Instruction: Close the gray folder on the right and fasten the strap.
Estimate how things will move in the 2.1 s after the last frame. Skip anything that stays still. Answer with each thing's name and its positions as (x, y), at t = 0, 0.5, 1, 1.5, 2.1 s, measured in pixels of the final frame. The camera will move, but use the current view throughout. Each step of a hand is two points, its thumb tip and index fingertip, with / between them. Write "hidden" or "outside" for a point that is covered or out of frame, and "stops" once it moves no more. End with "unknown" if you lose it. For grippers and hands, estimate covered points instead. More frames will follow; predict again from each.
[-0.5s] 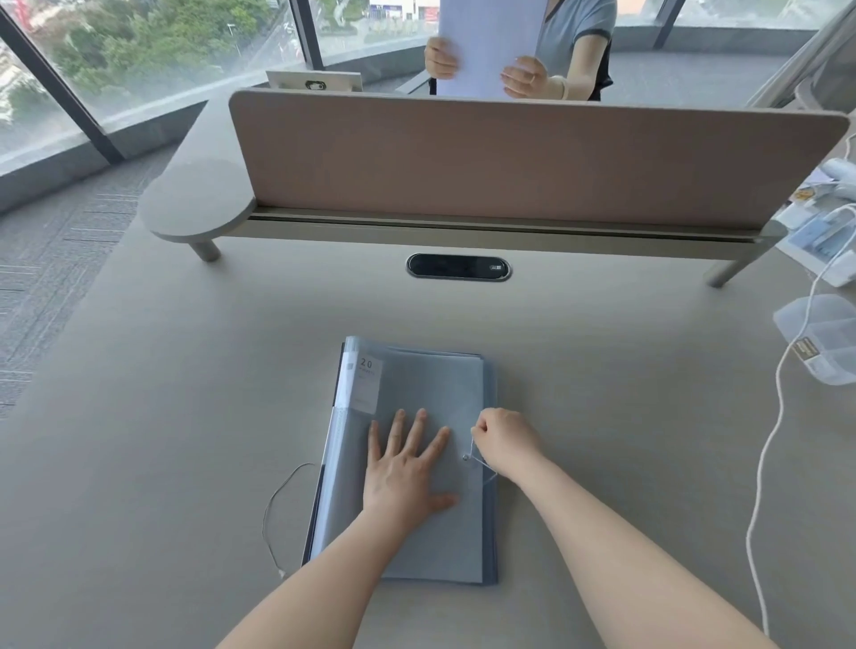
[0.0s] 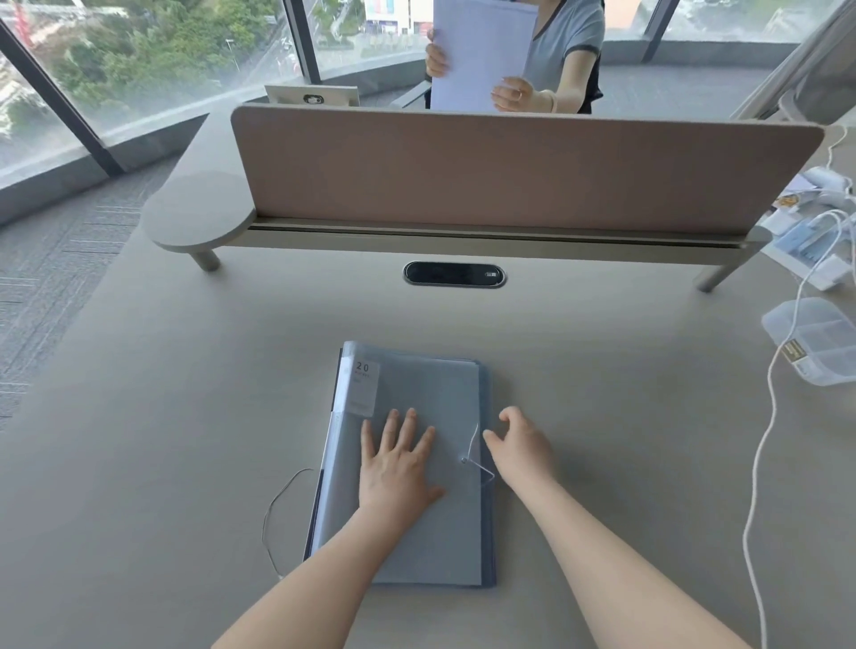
gray-blue plastic folder with elastic strap: (405, 467) (405, 465) (412, 464) (468, 461) (470, 464)
left hand: (444, 481)/(430, 418) (356, 440)/(345, 447) (363, 438)/(345, 419) (421, 434)/(401, 414) (428, 435)/(403, 417)
right hand: (489, 429)/(501, 421) (492, 453)/(490, 432) (502, 468)/(502, 472) (552, 468)/(552, 464) (558, 459)/(552, 442)

